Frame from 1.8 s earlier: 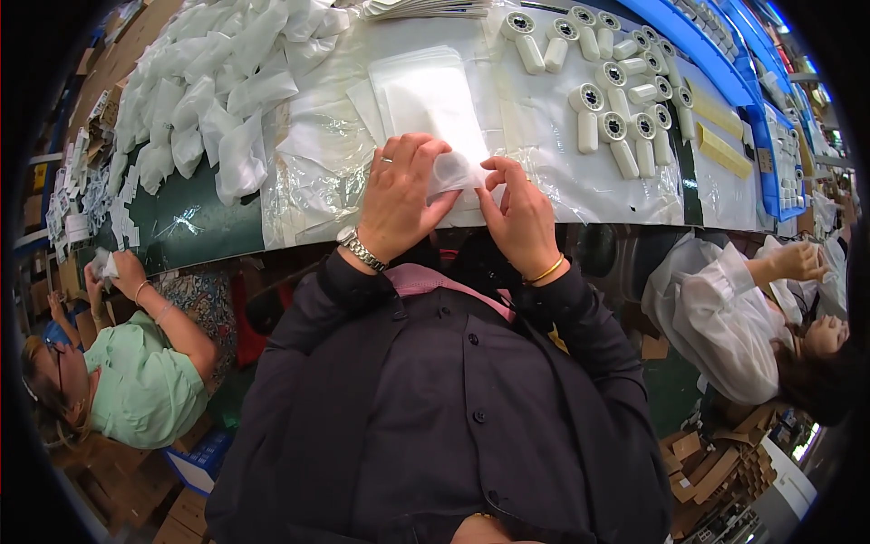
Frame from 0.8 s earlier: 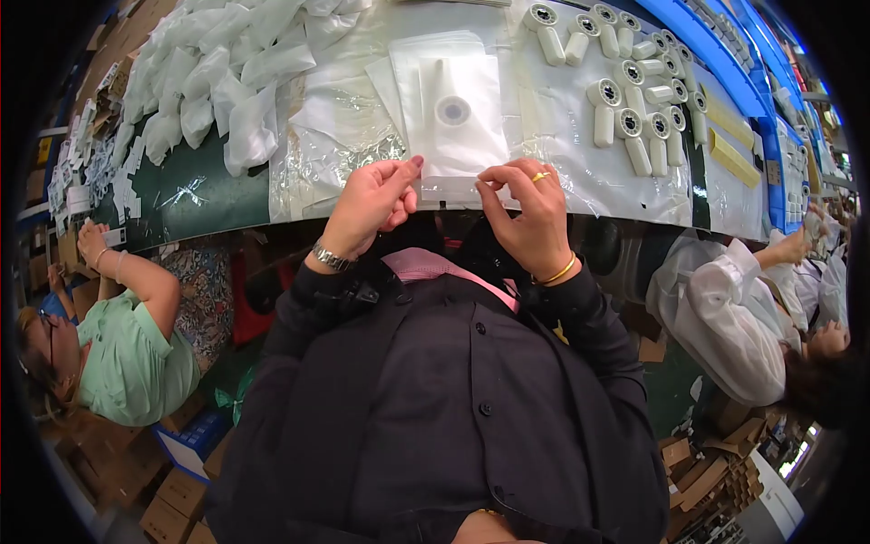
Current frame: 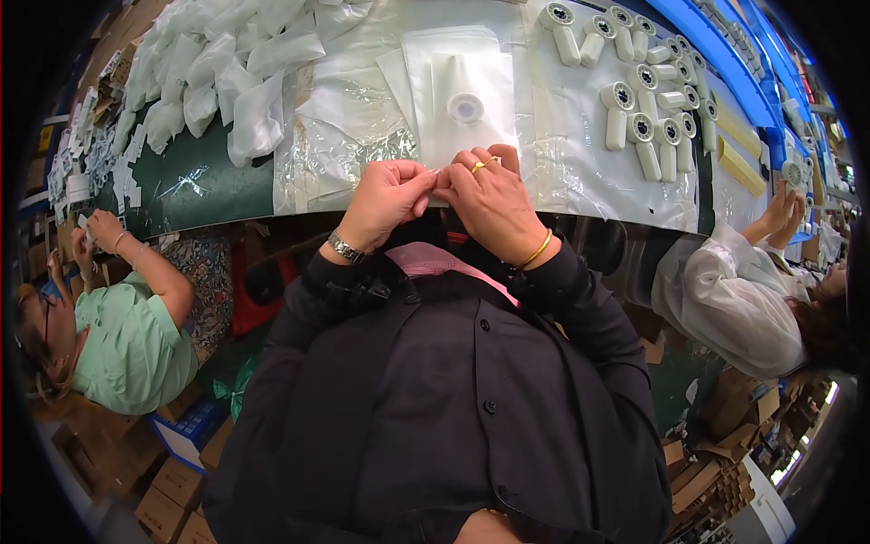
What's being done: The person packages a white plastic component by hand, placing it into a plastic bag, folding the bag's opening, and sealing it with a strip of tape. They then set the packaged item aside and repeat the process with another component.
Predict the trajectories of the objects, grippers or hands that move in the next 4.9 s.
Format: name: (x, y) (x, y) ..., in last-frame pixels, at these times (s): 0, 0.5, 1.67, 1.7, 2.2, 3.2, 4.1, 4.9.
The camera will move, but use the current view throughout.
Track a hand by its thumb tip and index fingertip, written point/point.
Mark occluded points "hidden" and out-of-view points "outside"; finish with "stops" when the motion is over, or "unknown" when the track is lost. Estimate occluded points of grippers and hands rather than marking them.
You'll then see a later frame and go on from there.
white plastic mini fan: (464, 98) (462, 98) (452, 117) (451, 117) (439, 137) (449, 130) (436, 118) hidden
frosted white plastic bag: (470, 120) (470, 117) (470, 125) (469, 119) (460, 115) (478, 120) (470, 114) (372, 80)
left hand: (436, 169)/(438, 188) (435, 169)/(434, 191) (422, 164)/(432, 156) (423, 162)/(431, 154) (409, 125)/(397, 141) (459, 126)/(442, 119) (449, 118)/(419, 92) (368, 110)/(332, 87)
right hand: (438, 192)/(450, 183) (452, 187)/(462, 178) (495, 179)/(489, 168) (494, 173)/(492, 164) (478, 129)/(487, 150) (555, 151)/(561, 165) (557, 150)/(563, 166) (572, 154)/(574, 166)

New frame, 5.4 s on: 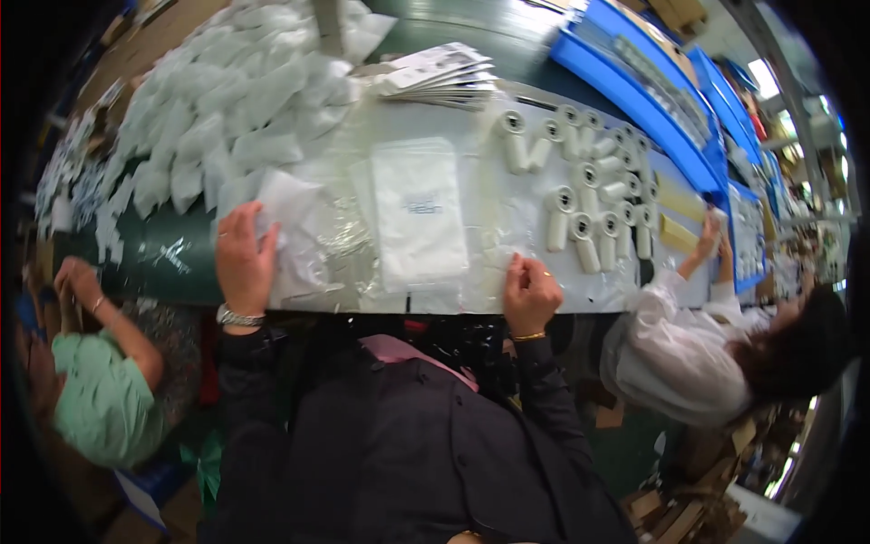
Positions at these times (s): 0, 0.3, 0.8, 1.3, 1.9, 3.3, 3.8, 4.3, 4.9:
white plastic mini fan: (514, 139) (514, 139) (514, 139) (499, 136) (483, 248) (488, 234) stops
left hand: (275, 227)/(261, 204) (264, 205)/(255, 187) (467, 146)/(498, 133) (485, 141)/(504, 125) (490, 241)/(478, 235) (398, 244)/(395, 226) (396, 238)/(394, 231) stops
right hand: (518, 256)/(521, 267) (518, 258)/(521, 272) (505, 254)/(509, 271) (506, 252)/(511, 271) (472, 276)/(508, 252) (459, 265)/(491, 243) stops

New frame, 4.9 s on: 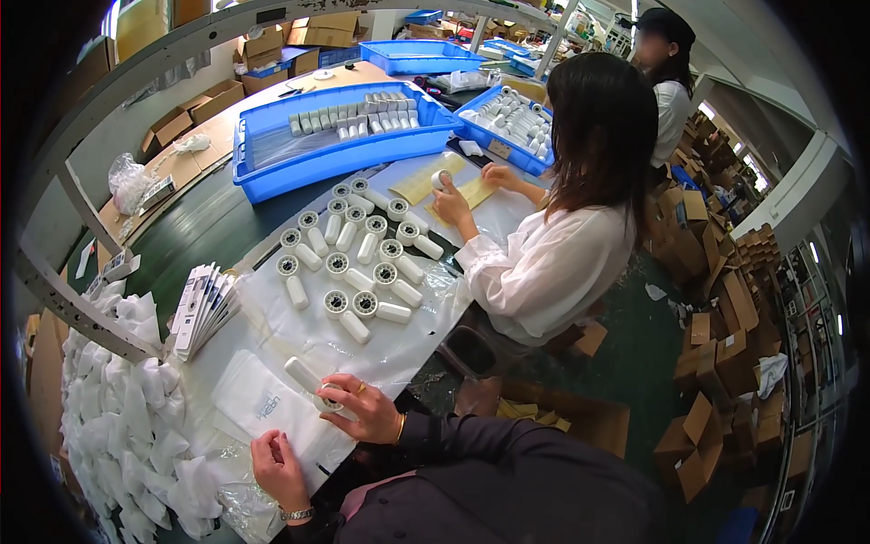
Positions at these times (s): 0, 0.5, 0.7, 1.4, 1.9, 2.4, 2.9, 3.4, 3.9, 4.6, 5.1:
white plastic mini fan: (313, 384) (313, 385) (313, 384) (311, 385) (311, 392) (328, 374) (319, 407) (320, 413) (357, 404) (314, 428) (323, 446)
right hand: (326, 417)/(320, 390) (325, 418)/(320, 391) (326, 417)/(320, 390) (325, 417)/(319, 391) (326, 422)/(320, 396) (343, 399)/(339, 364) (344, 429)/(333, 383) (343, 439)/(326, 393) (352, 429)/(347, 389) (338, 448)/(327, 415) (348, 454)/(331, 436)

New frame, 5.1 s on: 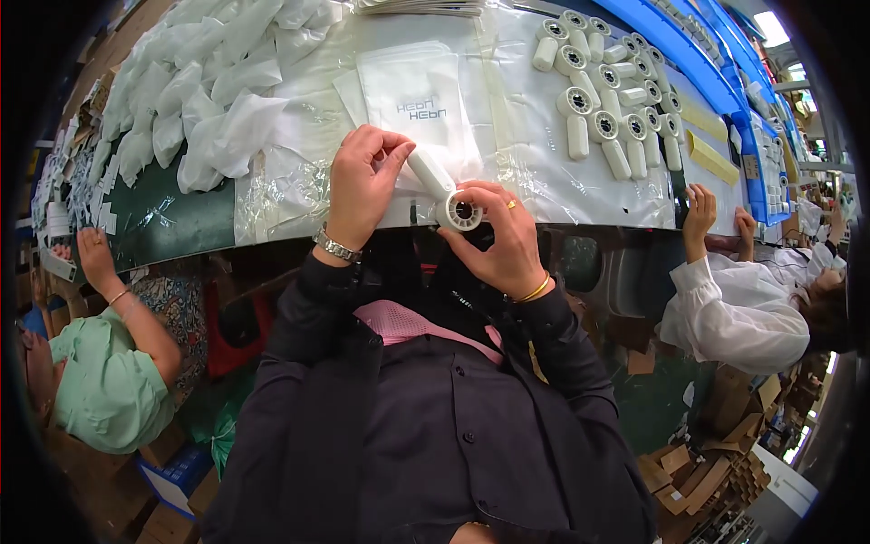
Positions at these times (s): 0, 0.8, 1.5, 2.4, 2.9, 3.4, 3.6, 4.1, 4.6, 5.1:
white plastic mini fan: (446, 192) (436, 147) (413, 108) (415, 103) (414, 119) (414, 126) (414, 126) (418, 128) (416, 128) (407, 140)
frosted white plastic bag: (423, 122) (423, 114) (424, 125) (424, 134) (426, 146) (418, 155) (418, 155) (419, 147) (417, 144) (406, 167)
left hand: (408, 153)/(403, 151) (427, 174)/(422, 167) (382, 182)/(381, 123) (370, 178)/(376, 131) (375, 198)/(367, 158) (370, 214)/(368, 203) (377, 203)/(383, 211) (382, 209)/(390, 226) (381, 209)/(389, 226) (347, 225)/(351, 224)
right hand: (448, 227)/(462, 192) (440, 188)/(463, 161) (456, 189)/(467, 192) (453, 182)/(466, 194) (456, 205)/(464, 215) (486, 234)/(490, 240) (467, 223)/(474, 224) (395, 226)/(402, 212) (398, 228)/(403, 220) (551, 236)/(560, 230)

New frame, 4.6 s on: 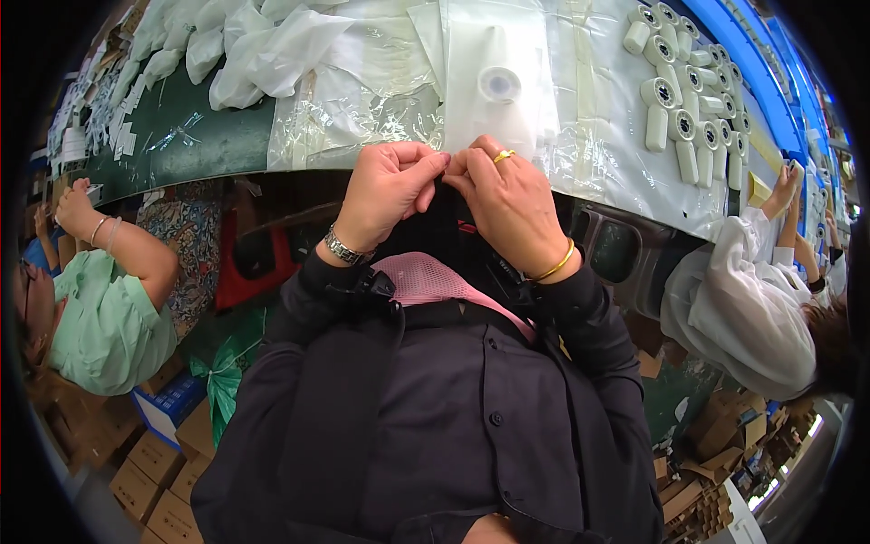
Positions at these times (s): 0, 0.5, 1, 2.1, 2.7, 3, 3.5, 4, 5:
white plastic mini fan: (498, 75) (482, 86) (480, 87) (482, 98) (491, 94) (480, 90) hidden hidden hidden
frosted white plastic bag: (493, 92) (476, 115) (475, 116) (490, 79) (510, 87) (486, 82) (273, 17) (258, 19) (252, 16)
left hand: (443, 153)/(447, 172) (400, 163)/(404, 164) (416, 158)/(442, 141) (454, 93)/(436, 114) (506, 112)/(479, 62) (485, 107)/(448, 57) (294, 24)/(257, 11) (280, 31)/(252, 19) (509, 140)/(518, 115)
right hand: (458, 177)/(465, 169) (615, 221)/(624, 217) (522, 171)/(510, 158) (508, 115)/(521, 141) (540, 117)/(558, 121) (541, 119)/(558, 120) (540, 120)/(555, 119) (537, 120)/(552, 121) (528, 120)/(543, 119)

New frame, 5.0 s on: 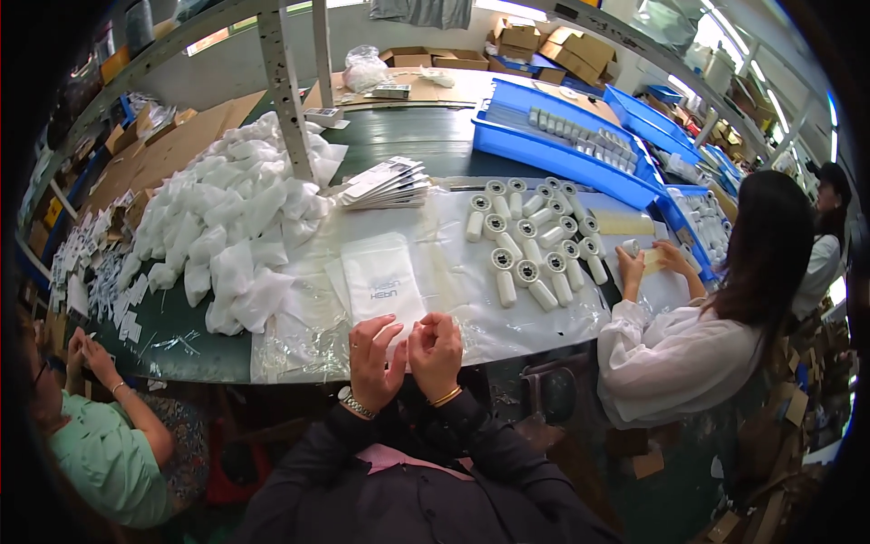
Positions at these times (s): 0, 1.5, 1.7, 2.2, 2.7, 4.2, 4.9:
left hand: (402, 344)/(399, 326) (398, 345)/(399, 334) (398, 344)/(400, 334) (399, 346)/(399, 340) (399, 345)/(401, 331) (492, 405)/(504, 386) (493, 405)/(504, 392)
right hand: (416, 326)/(424, 321) (411, 326)/(418, 322) (411, 327)/(419, 322) (412, 327)/(419, 322) (413, 327)/(422, 322) (493, 394)/(505, 396) (477, 396)/(488, 401)

